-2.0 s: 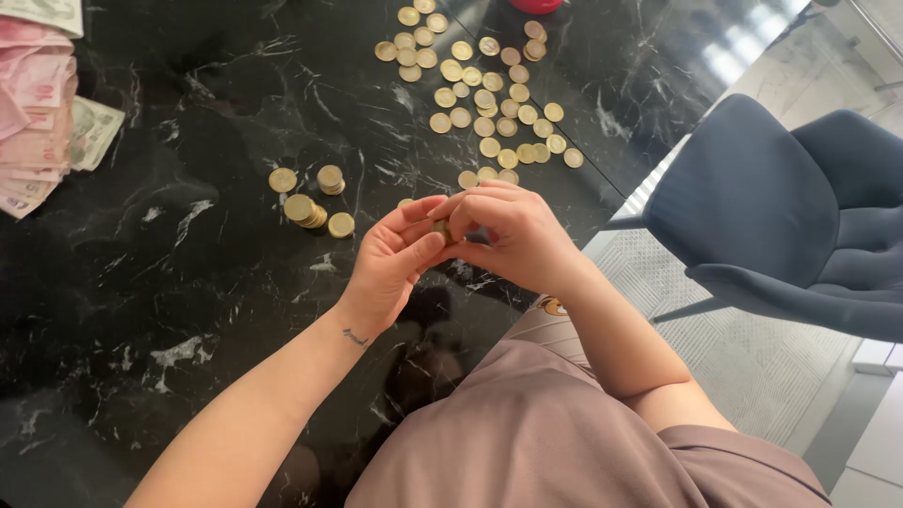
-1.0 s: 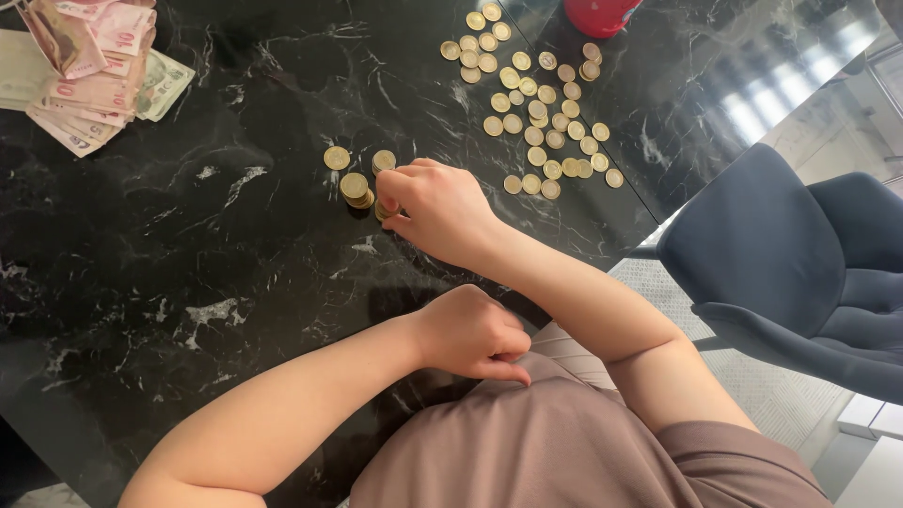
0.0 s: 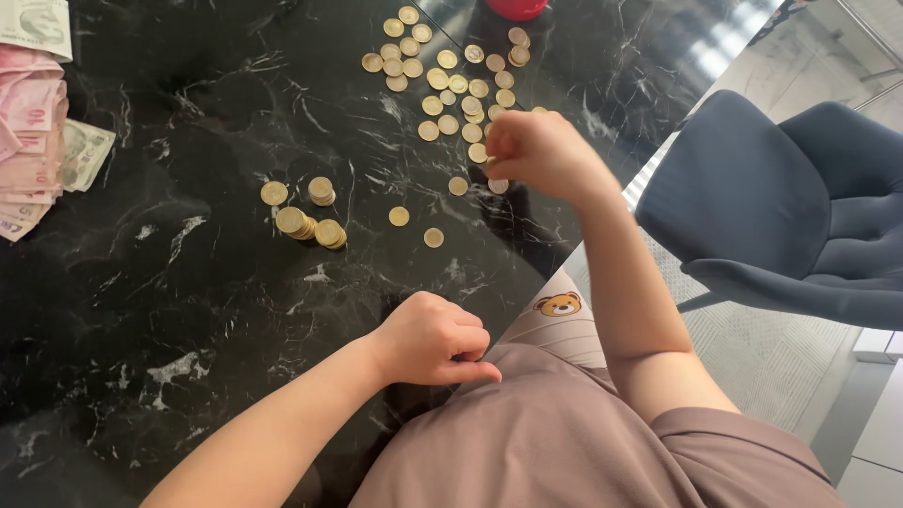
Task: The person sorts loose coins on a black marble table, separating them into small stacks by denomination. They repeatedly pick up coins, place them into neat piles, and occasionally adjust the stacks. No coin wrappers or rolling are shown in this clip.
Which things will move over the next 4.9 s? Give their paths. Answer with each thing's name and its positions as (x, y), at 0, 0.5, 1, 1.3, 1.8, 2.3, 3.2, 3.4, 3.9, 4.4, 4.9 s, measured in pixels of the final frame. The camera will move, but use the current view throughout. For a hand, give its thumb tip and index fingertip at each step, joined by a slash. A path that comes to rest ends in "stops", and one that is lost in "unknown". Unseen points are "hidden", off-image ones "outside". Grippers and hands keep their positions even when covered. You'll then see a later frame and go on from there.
small stack of coins: hidden (508, 190) (494, 169) (487, 164) (479, 148) (470, 150) (468, 176) (464, 185) (462, 262) (436, 248) (348, 227)
left hand: (501, 369)/(455, 356) (502, 367)/(455, 354) (501, 362)/(454, 353) (500, 360)/(451, 352) (499, 360)/(451, 351) (501, 361)/(452, 352) (446, 256)/(450, 243) (444, 253)/(447, 246) (466, 281)/(470, 250) (447, 260)/(449, 228) (471, 419)/(506, 387)
right hand: (492, 181)/(495, 156) (511, 207)/(512, 183) (499, 183)/(501, 158) (496, 171)/(489, 144) (486, 164)/(470, 144) (483, 163)/(466, 147) (468, 193)/(463, 182) (469, 197)/(467, 184) (455, 276)/(449, 264) (428, 272)/(438, 260) (342, 249)/(346, 216)

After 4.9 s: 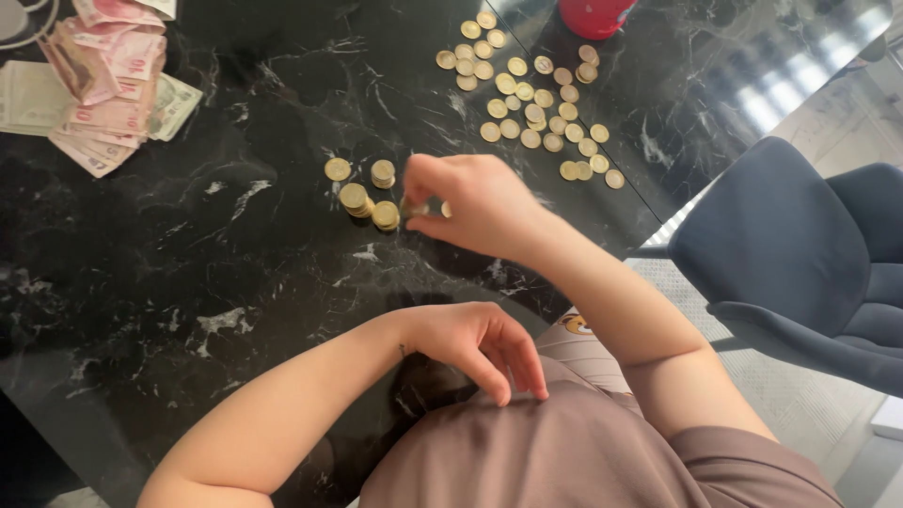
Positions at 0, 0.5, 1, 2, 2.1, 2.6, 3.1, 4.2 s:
small stack of coins: (411, 209) (388, 212) stops
small stack of coins: hidden hidden hidden (622, 180) (623, 182) (610, 170) (602, 158) (604, 156)
left hand: (507, 414)/(544, 389) (515, 397)/(547, 378) (508, 388)/(534, 374) (520, 388)/(546, 373) (521, 388)/(547, 374) (521, 388)/(547, 374) (522, 380)/(547, 373) (524, 371)/(543, 367)
right hand: (406, 228)/(419, 196) (386, 239)/(384, 186) (546, 132)/(556, 96) (612, 190)/(625, 173) (616, 192)/(628, 178) (605, 184)/(612, 163) (604, 166)/(601, 140) (604, 168)/(604, 155)

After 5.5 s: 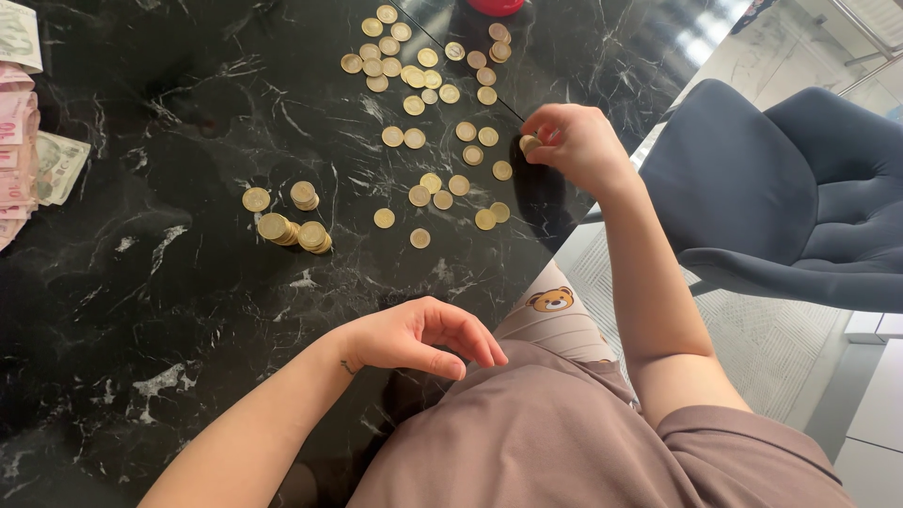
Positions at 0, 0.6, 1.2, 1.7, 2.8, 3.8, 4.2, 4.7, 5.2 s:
small stack of coins: (529, 144) (527, 148) (504, 171) (473, 269) (365, 239) (293, 247) hidden hidden hidden
left hand: (467, 379)/(490, 366) (469, 382)/(491, 367) (468, 381)/(491, 366) (465, 304)/(477, 263) (436, 318)/(449, 282) (455, 374)/(478, 350) stops
right hand: (531, 161)/(524, 136) (530, 164)/(531, 141) (506, 188)/(506, 159) (470, 292)/(466, 269) (370, 253)/(393, 246) (324, 266)/(295, 242) (328, 255)/(291, 258) (324, 250)/(305, 259) (331, 251)/(286, 254)

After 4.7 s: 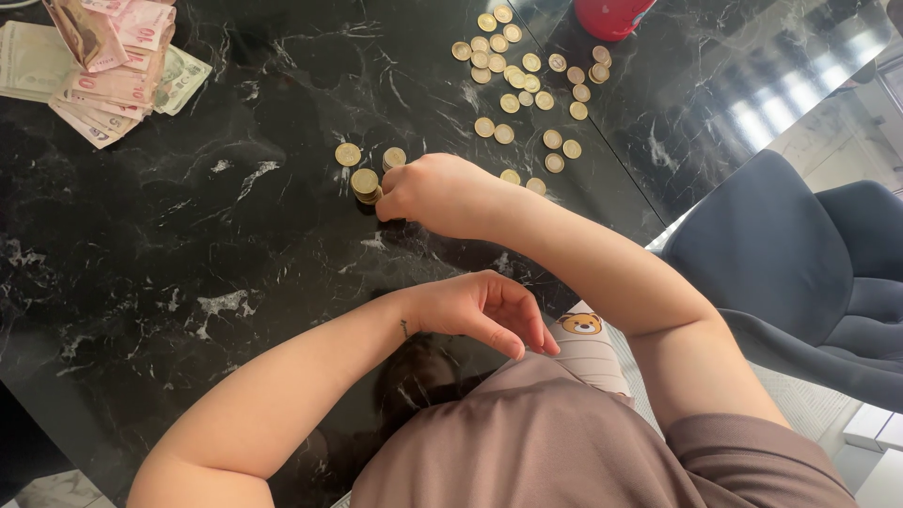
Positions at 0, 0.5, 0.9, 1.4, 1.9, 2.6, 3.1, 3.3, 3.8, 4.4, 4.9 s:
small stack of coins: hidden hidden hidden (508, 135) (492, 137) (498, 197) (503, 228) (501, 230) (513, 243) stops
few gold and silver coins: hidden hidden hidden hidden hidden hidden hidden hidden (558, 161) (551, 140) (540, 188)
left hand: (523, 359)/(543, 342) (524, 356)/(541, 339) (523, 352)/(536, 341) (526, 350)/(539, 342) (528, 347)/(537, 341) (533, 336)/(539, 327) (502, 235)/(510, 210) (502, 238)/(507, 209) (515, 249)/(522, 216) stops
right hand: (407, 214)/(389, 219) (416, 217)/(377, 209) (532, 112)/(521, 98) (516, 147)/(518, 131) (497, 143)/(498, 132) (501, 206)/(505, 186) (514, 232)/(513, 234) (505, 244)/(513, 241) (551, 167)/(567, 153) (555, 145)/(557, 140) (542, 206)/(544, 185)

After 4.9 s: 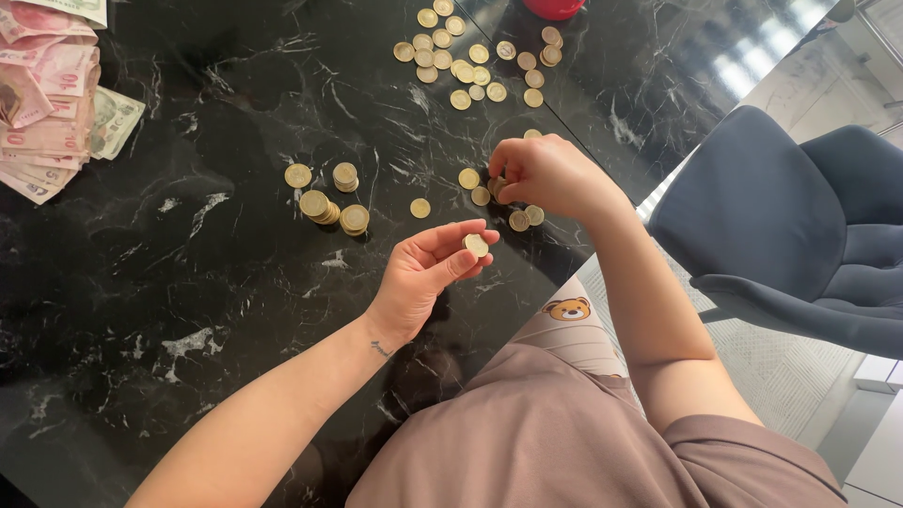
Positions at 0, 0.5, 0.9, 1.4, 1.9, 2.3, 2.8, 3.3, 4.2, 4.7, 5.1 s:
small stack of coins: (476, 246) (472, 240) (468, 236) (473, 249) (422, 253) (382, 257) (331, 262) stops
few gold and silver coins: (499, 186) (500, 192) (475, 238) hidden hidden hidden hidden hidden hidden hidden hidden
gold-rimmed silver coin: (451, 235) (451, 235) (451, 235) (451, 235) (451, 235) (451, 235) (451, 235) (452, 234) (344, 178) stops
gold coin: (419, 207) (419, 207) (419, 207) (419, 207) (419, 207) (419, 207) (419, 207) (419, 207) (419, 207) (421, 213) (392, 187)
left hand: (476, 252)/(482, 221) (470, 247)/(477, 215) (465, 245)/(472, 215) (473, 256)/(481, 221) (510, 413)/(551, 371) (513, 412)/(544, 383) (507, 413)/(539, 384) (506, 411)/(536, 385) (507, 400)/(532, 383) stops
right hand: (504, 203)/(503, 182) (502, 202)/(508, 183) (473, 245)/(484, 238) (459, 269)/(483, 261) (393, 279)/(423, 264) (324, 278)/(329, 272) (328, 290)/(339, 281) (456, 247)/(457, 224) (350, 174)/(341, 174) (421, 223)/(415, 197) (390, 193)/(390, 176)

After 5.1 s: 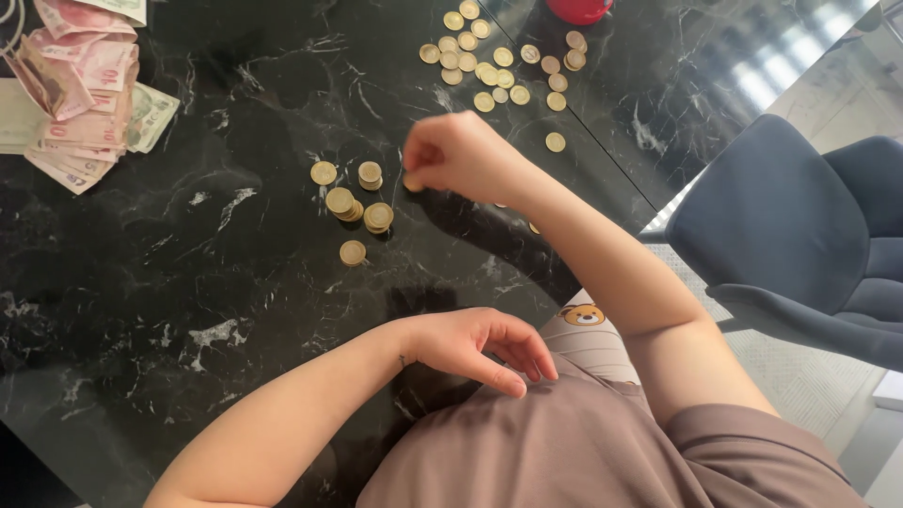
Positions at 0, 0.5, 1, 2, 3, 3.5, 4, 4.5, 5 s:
gold coin: (413, 181) (367, 171) (368, 172) (368, 172) hidden hidden hidden hidden hidden
gold-rimmed silver coin: hidden hidden (502, 197) (395, 161) (369, 169) hidden hidden hidden hidden
right hand: (411, 187)/(411, 170) (364, 167)/(360, 159) (495, 200)/(504, 176) (400, 164)/(402, 165) (513, 125)/(516, 112) (529, 87)/(553, 33) (469, 37)/outside (447, 187)/(422, 123) (466, 280)/(433, 211)

